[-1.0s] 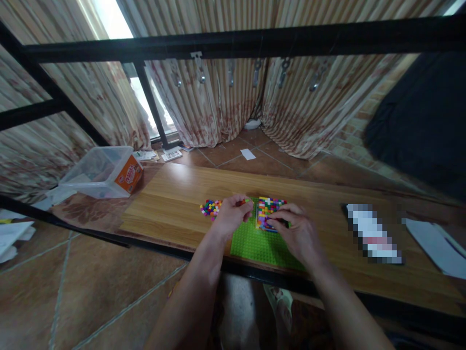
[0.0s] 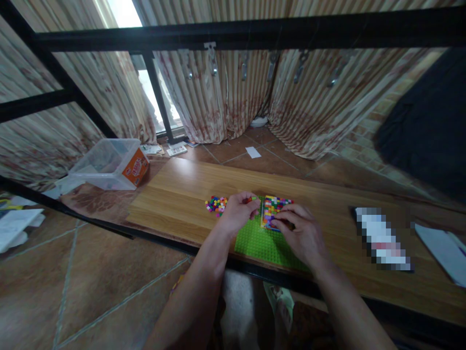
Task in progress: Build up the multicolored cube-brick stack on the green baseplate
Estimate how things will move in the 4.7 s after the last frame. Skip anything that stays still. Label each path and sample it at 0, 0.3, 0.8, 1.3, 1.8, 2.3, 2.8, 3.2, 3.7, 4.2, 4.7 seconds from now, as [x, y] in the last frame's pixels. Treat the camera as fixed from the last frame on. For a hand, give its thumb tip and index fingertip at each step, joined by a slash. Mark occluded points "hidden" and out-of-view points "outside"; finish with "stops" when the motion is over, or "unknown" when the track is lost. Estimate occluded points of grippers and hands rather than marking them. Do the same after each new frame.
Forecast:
left hand: [262, 201]/[260, 205] [262, 201]/[259, 205] [262, 203]/[261, 206] [266, 204]/[265, 208] [282, 205]/[278, 209] [264, 201]/[263, 204] [262, 202]/[262, 204] [267, 204]/[267, 207] [284, 212]/[281, 210] [270, 201]/[268, 203] [260, 195]/[265, 204]
right hand: [274, 219]/[273, 220] [281, 213]/[279, 212] [276, 213]/[276, 215] [276, 212]/[274, 215] [279, 208]/[274, 214] [286, 216]/[280, 218] [277, 216]/[276, 220] [276, 216]/[274, 221] [286, 211]/[279, 212] [292, 215]/[287, 219] [281, 217]/[279, 220]

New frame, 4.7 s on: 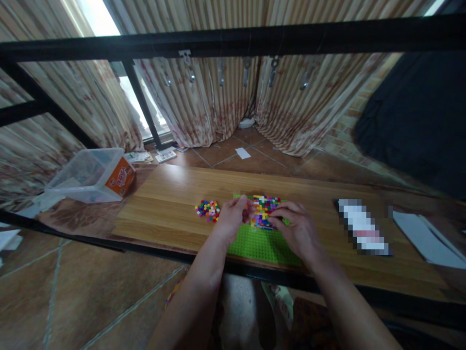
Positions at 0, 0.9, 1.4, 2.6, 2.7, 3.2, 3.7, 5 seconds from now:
left hand: [248, 197]/[253, 205] [258, 206]/[259, 205] [275, 211]/[274, 217] [267, 215]/[257, 206] [267, 216]/[257, 206] [227, 205]/[226, 199] [202, 215]/[204, 200] [207, 219]/[209, 210]
right hand: [269, 216]/[268, 220] [269, 219]/[267, 219] [275, 221]/[269, 217] [274, 216]/[278, 216] [273, 216]/[278, 217] [262, 216]/[264, 215] [211, 205]/[208, 203] [294, 224]/[290, 223]

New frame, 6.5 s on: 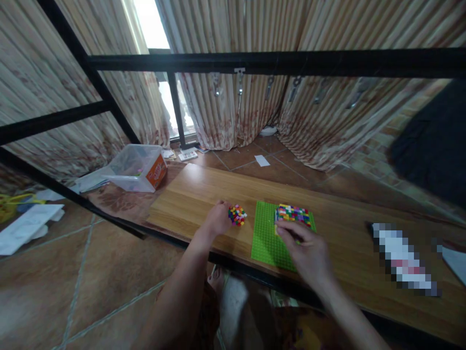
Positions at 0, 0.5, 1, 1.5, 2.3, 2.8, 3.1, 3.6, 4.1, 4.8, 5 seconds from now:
small white brick: hidden hidden hidden hidden [267, 221] [274, 225] [276, 224] [280, 227] [300, 230] [325, 227] [311, 230]
right hand: [278, 228]/[273, 225] [242, 224]/[241, 220] [246, 220]/[242, 219] [283, 229]/[280, 225] [320, 231]/[319, 227] [308, 231]/[312, 230] [307, 229]/[310, 234] [309, 229]/[306, 236] [309, 232]/[305, 227] [327, 229]/[319, 227] [317, 232]/[306, 231]

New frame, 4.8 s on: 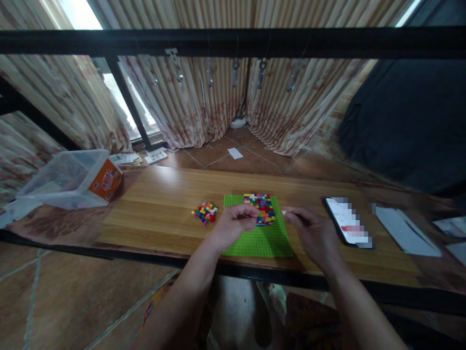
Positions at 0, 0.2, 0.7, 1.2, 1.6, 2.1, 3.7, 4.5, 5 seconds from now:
small white brick: [284, 212] [273, 216] [271, 217] hidden hidden hidden hidden hidden hidden
left hand: [261, 224]/[262, 218] [260, 239]/[267, 226] [270, 251]/[278, 224] [270, 250]/[279, 225] [262, 223]/[266, 212] [269, 217]/[273, 215] [266, 234]/[271, 221] [215, 210]/[205, 201] [193, 213]/[186, 197]
right hand: [285, 214]/[279, 212] [277, 217]/[270, 219] [273, 217]/[270, 219] [268, 213]/[272, 216] [272, 210]/[271, 213] [276, 209]/[272, 209] [270, 216]/[267, 217] [268, 217]/[269, 217] [198, 227]/[200, 202]

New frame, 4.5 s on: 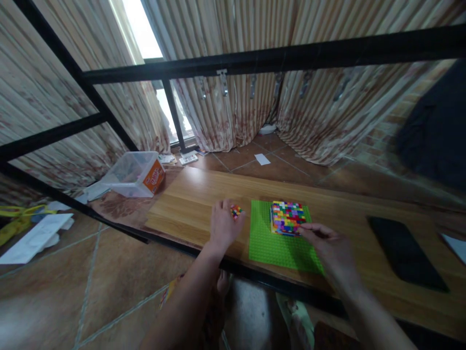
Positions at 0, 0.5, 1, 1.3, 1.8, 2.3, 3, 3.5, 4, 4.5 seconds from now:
pile of small multicolored bricks: [235, 211] [229, 217] hidden hidden hidden hidden hidden [232, 208] [217, 212] [215, 214]
left hand: [243, 212]/[234, 202] [222, 212]/[217, 197] [221, 207]/[224, 202] [224, 208]/[228, 207] [227, 206]/[234, 211] [226, 205]/[233, 210] [219, 206]/[225, 209] [222, 199]/[230, 201] [218, 199]/[219, 204] [219, 199]/[219, 204]
right hand: [300, 227]/[301, 228] [225, 226]/[229, 203] [224, 219]/[223, 217] [229, 216]/[227, 217] [231, 215]/[229, 215] [232, 215]/[229, 215] [229, 211]/[230, 218] [236, 186]/[236, 201] [220, 186]/[219, 201] [214, 183]/[214, 197]

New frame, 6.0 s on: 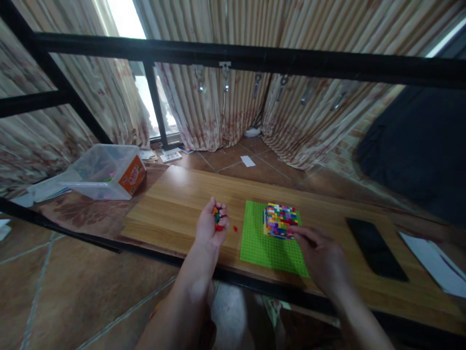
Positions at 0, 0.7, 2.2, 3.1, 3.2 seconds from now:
pile of small multicolored bricks: [218, 218] [223, 219] [208, 216] [214, 216] [214, 216]
left hand: [215, 200]/[217, 206] [220, 202]/[223, 207] [205, 198]/[208, 203] [212, 198]/[213, 204] [211, 198]/[213, 204]
right hand: [295, 234]/[287, 231] [289, 229]/[283, 236] [235, 233]/[231, 231] [286, 227]/[283, 230] [286, 226]/[283, 229]

